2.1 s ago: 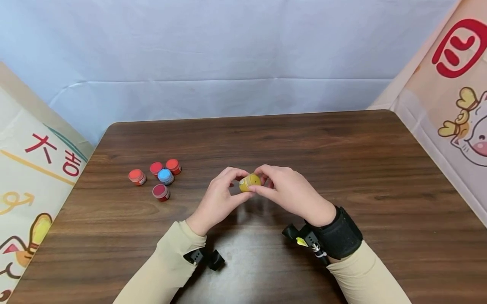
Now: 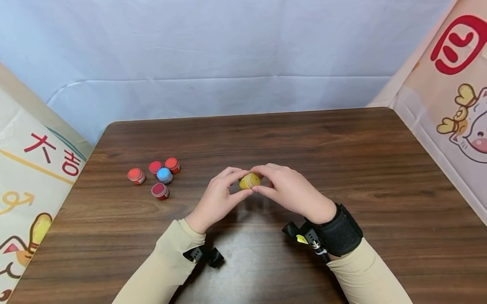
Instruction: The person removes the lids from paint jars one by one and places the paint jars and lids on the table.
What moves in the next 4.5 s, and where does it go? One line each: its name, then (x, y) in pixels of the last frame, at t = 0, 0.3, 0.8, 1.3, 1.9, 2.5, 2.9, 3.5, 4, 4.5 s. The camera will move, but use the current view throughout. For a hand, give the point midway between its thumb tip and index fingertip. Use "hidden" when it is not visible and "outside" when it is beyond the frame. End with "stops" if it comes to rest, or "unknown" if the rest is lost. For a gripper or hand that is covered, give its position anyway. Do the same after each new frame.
yellow paint jar: (247, 182) (247, 181) (246, 184) (247, 183) (248, 184) (239, 182) (234, 182) stops
yellow paint jar lid: (254, 179) (254, 177) (255, 179) (255, 180) (255, 180) (291, 168) (312, 170) (319, 176) stops
left hand: (258, 183) (258, 182) (259, 185) (258, 184) (258, 184) (245, 182) (240, 182) (237, 182) (228, 173) (171, 165)
right hand: (257, 182) (256, 178) (258, 182) (257, 183) (259, 183) (293, 169) (315, 170) (324, 177) (324, 179) (325, 181)

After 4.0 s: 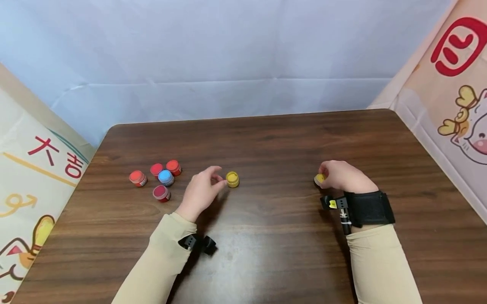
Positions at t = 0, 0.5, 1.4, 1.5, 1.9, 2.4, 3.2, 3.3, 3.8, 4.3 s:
blue paint jar: (166, 178) (166, 178) (163, 168) (167, 165) (192, 161) (232, 178) (250, 186) (250, 186) stops
left hand: (229, 175) (172, 167) (169, 168) (173, 162) (200, 160) (242, 177) (258, 189) stops
right hand: (325, 181) (326, 182) (329, 183) (329, 183) (328, 183) (277, 169) (255, 188) stops

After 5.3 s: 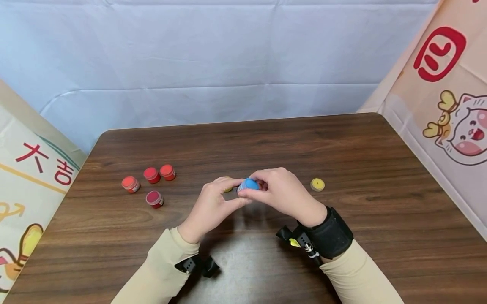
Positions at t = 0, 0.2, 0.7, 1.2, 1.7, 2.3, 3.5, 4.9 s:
left hand: (255, 192) (252, 188) (246, 185) (252, 188) (254, 190) (251, 188) stops

